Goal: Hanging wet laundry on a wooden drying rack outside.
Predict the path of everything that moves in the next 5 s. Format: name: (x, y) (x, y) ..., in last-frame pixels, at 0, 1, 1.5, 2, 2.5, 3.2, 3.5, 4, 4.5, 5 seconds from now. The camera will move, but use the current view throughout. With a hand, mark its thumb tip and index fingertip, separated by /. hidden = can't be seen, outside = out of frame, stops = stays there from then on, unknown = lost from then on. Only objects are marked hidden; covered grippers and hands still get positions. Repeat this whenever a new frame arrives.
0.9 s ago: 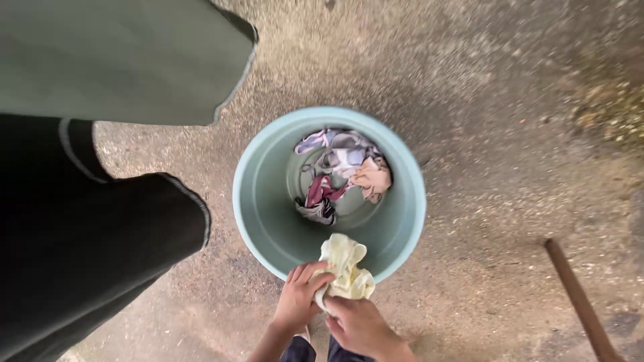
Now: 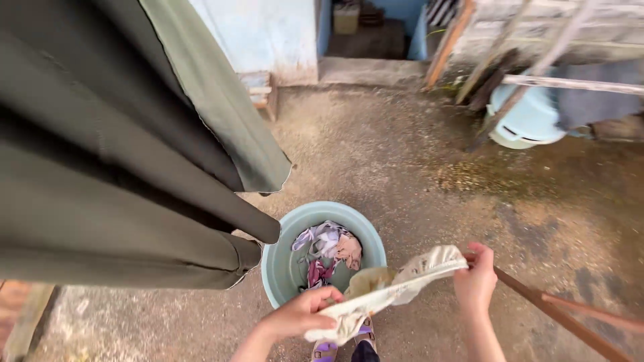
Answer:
cream floral underwear: (390, 289) outside hidden hidden hidden hidden hidden hidden hidden outside
left hand: (335, 327)/(345, 307) outside outside unknown
right hand: (458, 257)/(471, 247) outside unknown

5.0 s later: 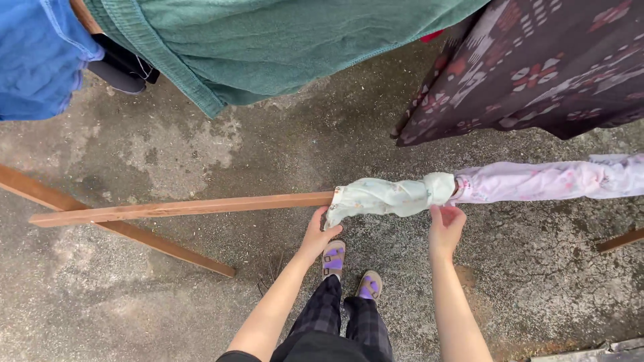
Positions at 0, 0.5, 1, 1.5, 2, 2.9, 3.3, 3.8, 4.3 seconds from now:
cream floral underwear: (390, 196) (380, 210) (381, 181) (370, 186) (375, 189) (300, 293) hidden hidden hidden
left hand: (340, 227)/(328, 207) (330, 202)/(334, 201) (327, 203)/(328, 199) (305, 195)/(306, 192) (315, 213)/(309, 206) outside outside outside outside/(0, 355)
right hand: (435, 205)/(447, 206) (442, 187)/(439, 185) (438, 179)/(449, 172) (434, 178)/(435, 179) (434, 183)/(439, 176) (198, 334)/(194, 328) outside outside outside

